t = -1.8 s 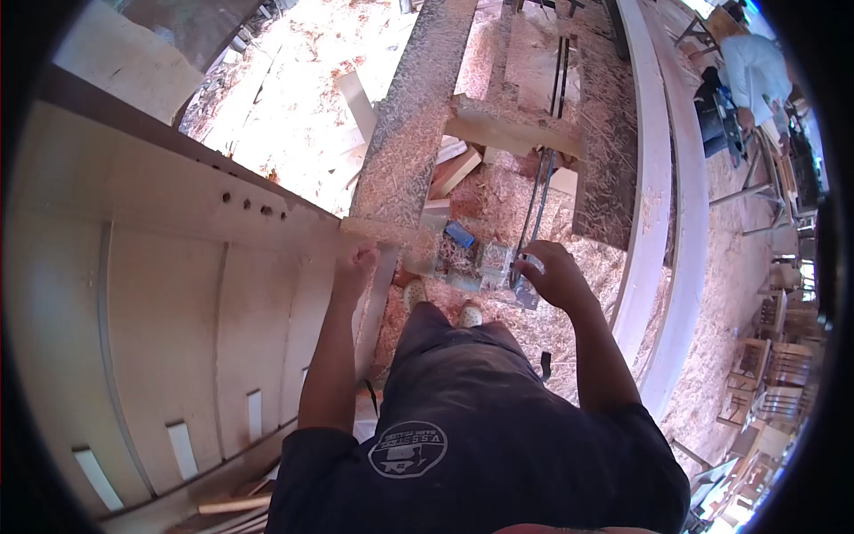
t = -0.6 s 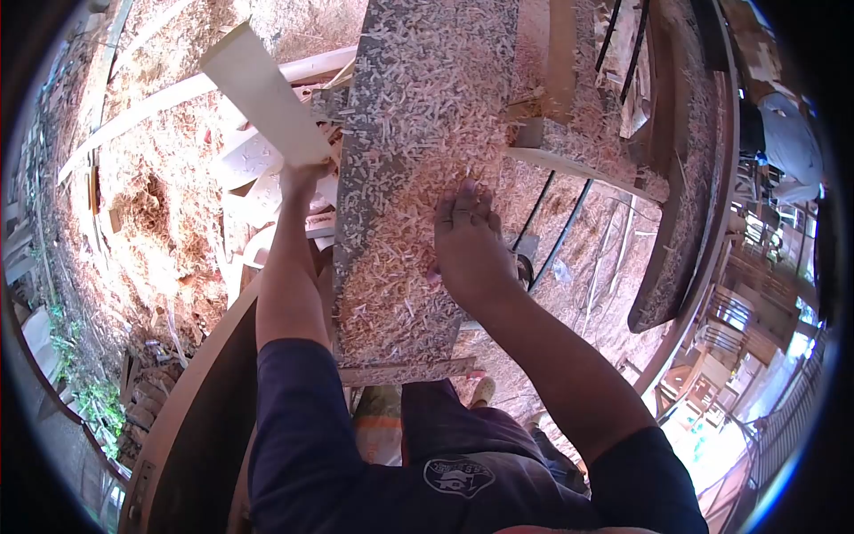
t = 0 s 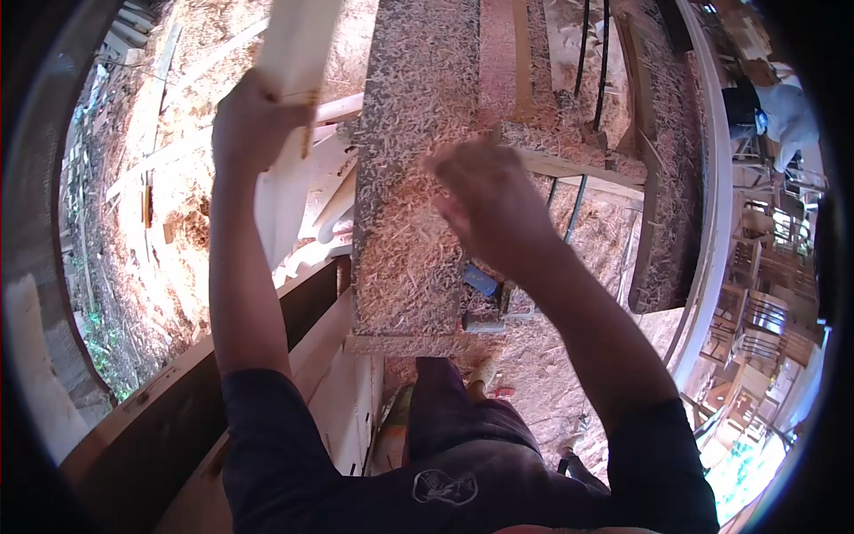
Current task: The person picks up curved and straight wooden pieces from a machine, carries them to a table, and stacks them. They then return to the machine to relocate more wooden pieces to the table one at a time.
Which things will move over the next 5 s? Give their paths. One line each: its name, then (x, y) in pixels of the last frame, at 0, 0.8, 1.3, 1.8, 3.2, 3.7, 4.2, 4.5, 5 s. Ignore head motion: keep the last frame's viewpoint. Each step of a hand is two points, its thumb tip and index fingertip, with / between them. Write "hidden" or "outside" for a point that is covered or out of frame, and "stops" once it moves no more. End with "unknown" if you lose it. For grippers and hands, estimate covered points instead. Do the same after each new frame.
curved wooden piece with mortise slot: (291, 120) (422, 120) (421, 117) (452, 122) (564, 529) (571, 514) (626, 474) (649, 447) (685, 424)
second curved wooden piece with mortise slot: hidden (325, 147) (312, 158) (265, 144) (735, 448) (711, 467) (728, 427) (725, 398) (705, 346)
left hand: (306, 114)/(280, 101) (326, 158)/(310, 138) (337, 167)/(316, 148) (245, 169)/(228, 150) (685, 503)/(698, 497) (707, 485)/(729, 480) (728, 432)/(742, 423) (724, 404)/(736, 391) (709, 349)/(711, 330)
right hand: (440, 203)/(433, 166) (435, 163)/(463, 143) (432, 159)/(461, 139) (440, 164)/(465, 146) (534, 507)/(539, 500) (536, 504)/(533, 502) (594, 474)/(585, 472) (620, 448)/(612, 448) (663, 426)/(653, 429)

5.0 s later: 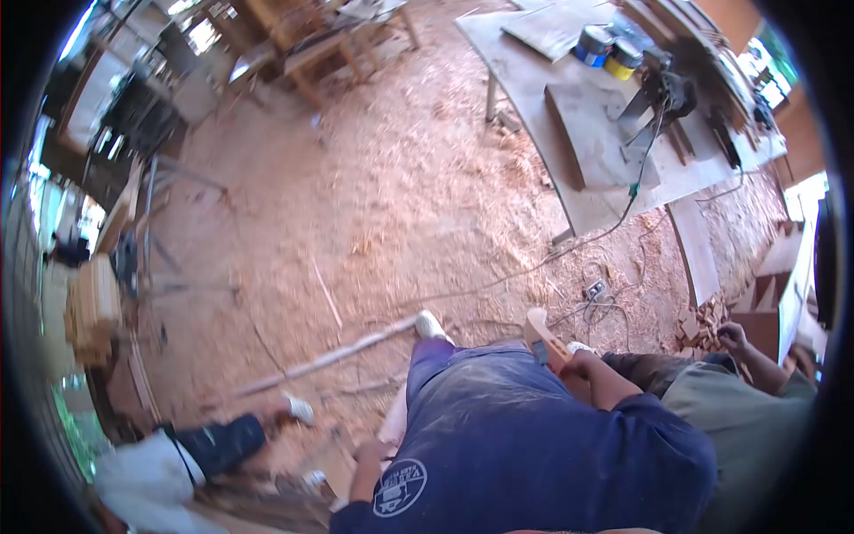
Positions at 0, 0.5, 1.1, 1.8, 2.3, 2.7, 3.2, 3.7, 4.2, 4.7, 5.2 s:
curved wooden piece with mortise slot: (551, 347) (456, 229) (410, 57) (443, 23) outside outside outside outside outside outside outside
second curved wooden piece with mortise slot: (394, 421) (330, 261) (318, 101) outside outside outside outside outside outside outside outside
left hand: (393, 432)/(368, 432) (305, 274)/(289, 286) (302, 114)/(287, 123) outside outside outside outside outside outside outside outside
right hand: (561, 375)/(572, 366) (463, 266)/(477, 269) (409, 82)/(424, 84) (424, 32)/(429, 42) outside/(466, 1) outside outside outside outside outside outside

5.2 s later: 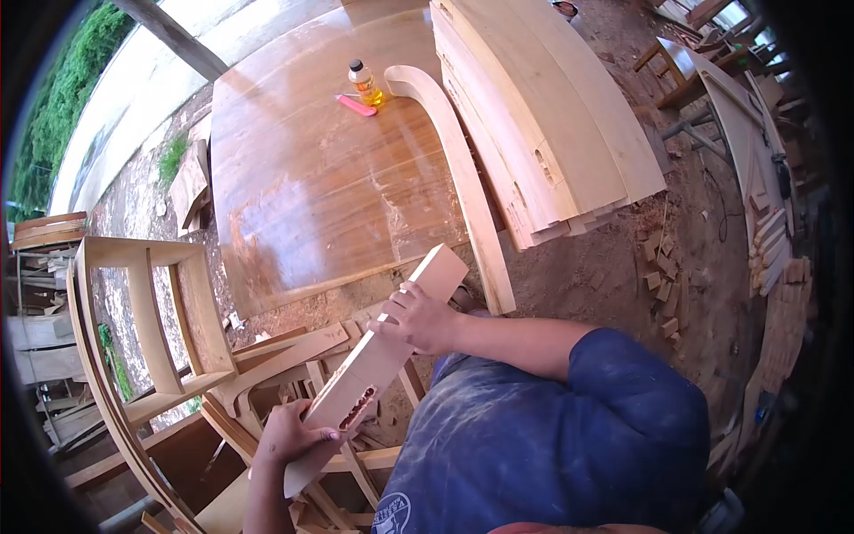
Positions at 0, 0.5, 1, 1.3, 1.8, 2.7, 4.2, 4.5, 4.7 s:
curved wooden piece with mortise slot: (463, 180) (463, 180) (463, 180) (463, 180) (423, 82) (416, 79) (391, 50) stops
second curved wooden piece with mortise slot: (367, 370) (370, 228) (461, 164) (458, 154) (467, 149) (458, 128) (451, 133) (434, 126) (394, 40)
small bottle of yellow liquid: (366, 84) (366, 84) (366, 84) (366, 84) (366, 84) (365, 86) (298, 63) stops
pink utility knife: (356, 105) (356, 105) (356, 105) (356, 105) (356, 105) (340, 91) (305, 77) stops
left hand: (340, 436)/(314, 411) (294, 277)/(250, 257) (491, 193)/(448, 152) (481, 169)/(444, 149) (457, 149)/(463, 157) (382, 85)/(344, 83) (354, 41)/(367, 43) (370, 38)/(379, 37) (365, 48)/(372, 53)
right hand: (408, 347)/(373, 323) (435, 321)/(438, 275) (478, 235)/(476, 225) (501, 265)/(519, 241) (557, 283)/(510, 277) (528, 338)/(527, 346) (541, 231)/(508, 224) (550, 238)/(516, 227) (552, 237)/(516, 226)

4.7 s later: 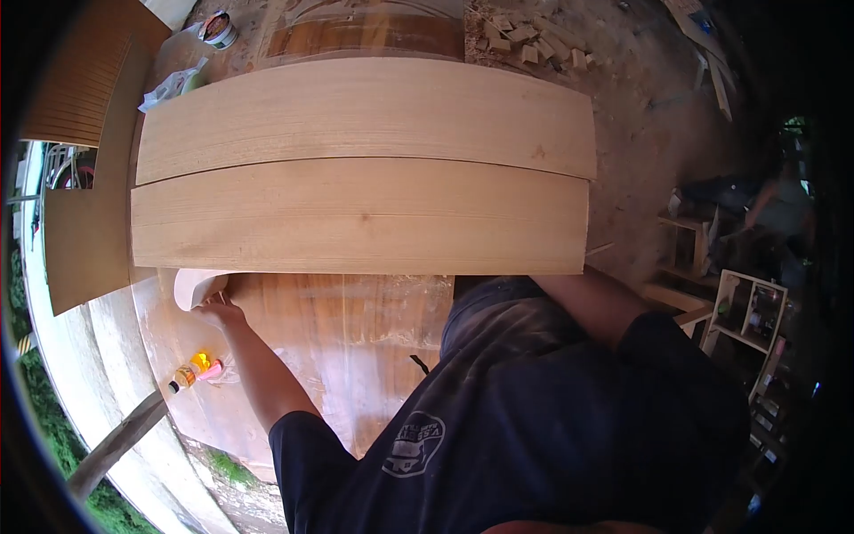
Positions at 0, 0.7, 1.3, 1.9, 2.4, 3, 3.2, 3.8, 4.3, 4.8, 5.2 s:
second curved wooden piece with mortise slot: (194, 283) (409, 266) hidden hidden hidden hidden hidden hidden hidden hidden hidden
left hand: (191, 303)/(197, 291) (394, 267)/(379, 267) (605, 167)/(593, 164) (692, 102)/(688, 100) (734, 163)/(731, 163) (745, 129)/(741, 126) (746, 126)/(742, 123) (728, 93)/(723, 91) (728, 63)/(725, 62) (715, 35)/(713, 35) (694, 6)/(690, 5)
right hand: (495, 198)/(462, 226) (573, 227)/(571, 226) (685, 208)/(682, 212) (691, 224)/(690, 227) (737, 184)/(734, 188) (740, 141)/(738, 144) (743, 129)/(741, 130) (749, 131)/(749, 134) (739, 105)/(740, 107) (727, 42)/(726, 43) (716, 31)/(716, 32)

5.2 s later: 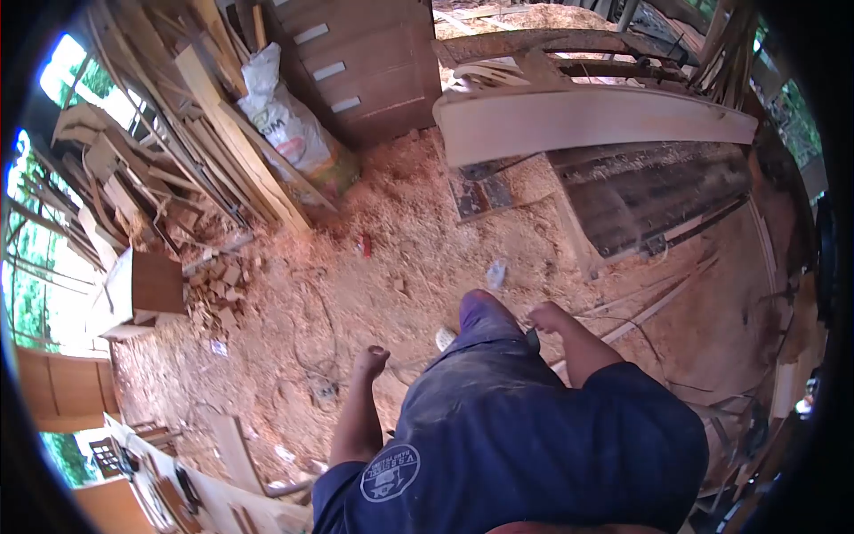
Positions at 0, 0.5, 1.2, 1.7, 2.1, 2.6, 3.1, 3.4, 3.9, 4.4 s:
plain curved wooden piece: hidden hidden hidden (483, 118) (483, 118) (476, 106) (487, 79) (500, 78) (506, 52) (529, 15)
left hand: (389, 354)/(382, 352) (346, 255)/(343, 258) (348, 107)/(347, 110) (423, 42)/(423, 45) (504, 42)/(512, 37) (517, 51)/(526, 47) (518, 50)/(527, 47) (518, 49)/(527, 46) (496, 57)/(519, 56) (532, 9)/(533, 5)
right hand: (529, 317)/(529, 321) (409, 185)/(420, 191) (417, 81)/(425, 86) (470, 59)/(476, 64) (478, 76)/(484, 82) (491, 112)/(494, 114) (491, 81)/(494, 85) (504, 76)/(510, 82) (509, 17)/(517, 18) (534, 1)/(541, 2)

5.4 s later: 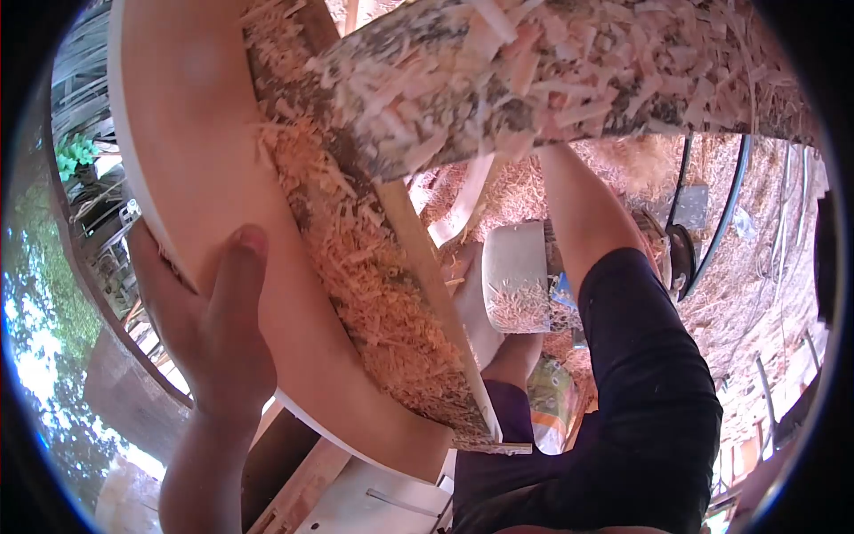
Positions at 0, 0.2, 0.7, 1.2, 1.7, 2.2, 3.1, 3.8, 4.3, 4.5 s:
plain curved wooden piece: (233, 227) (231, 221) (238, 235) (246, 309) hidden hidden hidden hidden hidden hidden
thick curved wooden piece: (464, 200) (483, 195) (691, 329) hidden hidden hidden hidden hidden hidden hidden
left hand: (242, 225)/(194, 196) (237, 226)/(188, 201) (213, 260)/(165, 215) (220, 356)/(135, 254) unknown
right hand: (492, 99)/(507, 94) (506, 135)/(533, 120) (664, 371)/(712, 332) unknown

